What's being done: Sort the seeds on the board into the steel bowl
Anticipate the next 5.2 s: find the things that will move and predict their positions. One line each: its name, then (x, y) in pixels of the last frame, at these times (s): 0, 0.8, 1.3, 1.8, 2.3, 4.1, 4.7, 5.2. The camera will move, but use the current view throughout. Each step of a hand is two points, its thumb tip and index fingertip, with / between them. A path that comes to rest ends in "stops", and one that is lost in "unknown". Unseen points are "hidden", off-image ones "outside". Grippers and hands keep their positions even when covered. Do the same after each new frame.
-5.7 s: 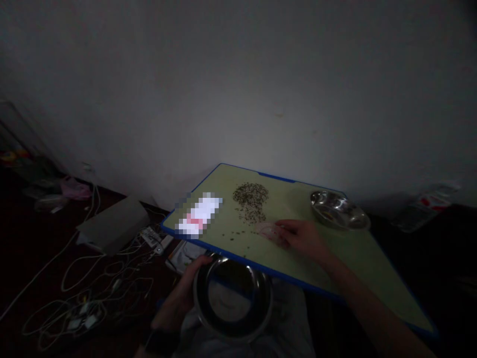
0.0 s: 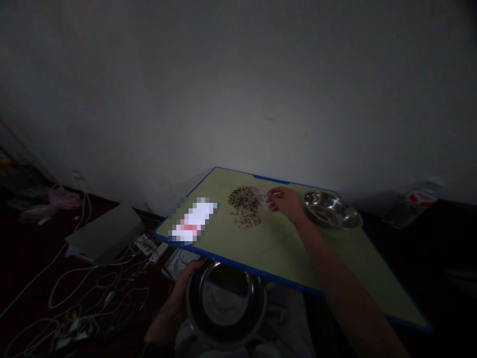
clear plastic protractor: (263, 198) (244, 216) (249, 199) (240, 200) (231, 196) (232, 196) (229, 196) (228, 197)
pile of seeds: (244, 203) (245, 199) (243, 198) (240, 196) (236, 196) (244, 198) stops
right hand: (268, 195)/(267, 195) (249, 213)/(250, 213) (251, 197)/(252, 199) (243, 201)/(243, 204) (234, 193)/(236, 199) (234, 192)/(237, 196) (233, 194)/(235, 197) (232, 196)/(235, 199)

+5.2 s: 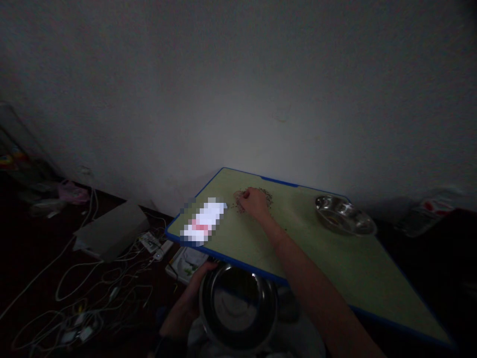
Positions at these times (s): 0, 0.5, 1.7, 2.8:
steel bowl: (238, 306) (237, 306) hidden (225, 296)
clear plastic protractor: (238, 198) (236, 200) (234, 205) (231, 214)
right hand: (242, 197)/(244, 200) (241, 200)/(242, 199) (242, 204)/(239, 204) (241, 212)/(233, 211)

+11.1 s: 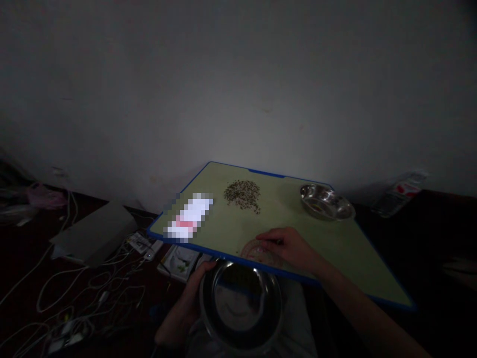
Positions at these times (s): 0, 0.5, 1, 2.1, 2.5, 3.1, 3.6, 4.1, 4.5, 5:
clear plastic protractor: (259, 252) (251, 244) (248, 231) (244, 221) (265, 223) (278, 207) (277, 206) (265, 206) (276, 205) (258, 209)
right hand: (263, 245)/(255, 242) (258, 236)/(249, 233) (260, 238)/(250, 228) (250, 233)/(245, 226) (273, 235)/(266, 226) (280, 207)/(282, 212) (277, 207)/(280, 215) (270, 203)/(272, 207) (281, 203)/(278, 207) (260, 204)/(261, 205)

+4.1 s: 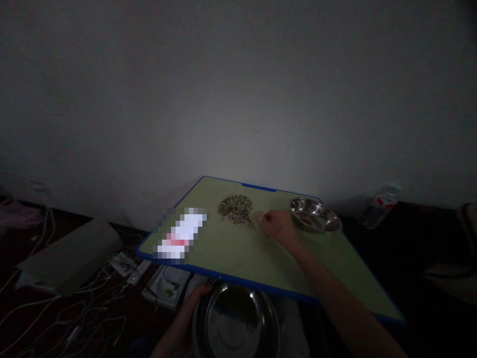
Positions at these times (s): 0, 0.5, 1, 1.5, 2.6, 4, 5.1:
clear plastic protractor: (259, 220) (269, 219) (252, 223) (255, 205) (268, 216) (265, 225) (264, 228)
left hand: (208, 277)/(215, 271) (207, 277)/(215, 270) (203, 277)/(210, 270) (203, 278)/(211, 271) (214, 288)/(221, 295) stops
right hand: (263, 217)/(265, 221) (273, 217)/(271, 221) (254, 218)/(255, 219) (257, 202)/(258, 205) (270, 214)/(272, 219) (269, 223)/(269, 224) (266, 224)/(267, 225)

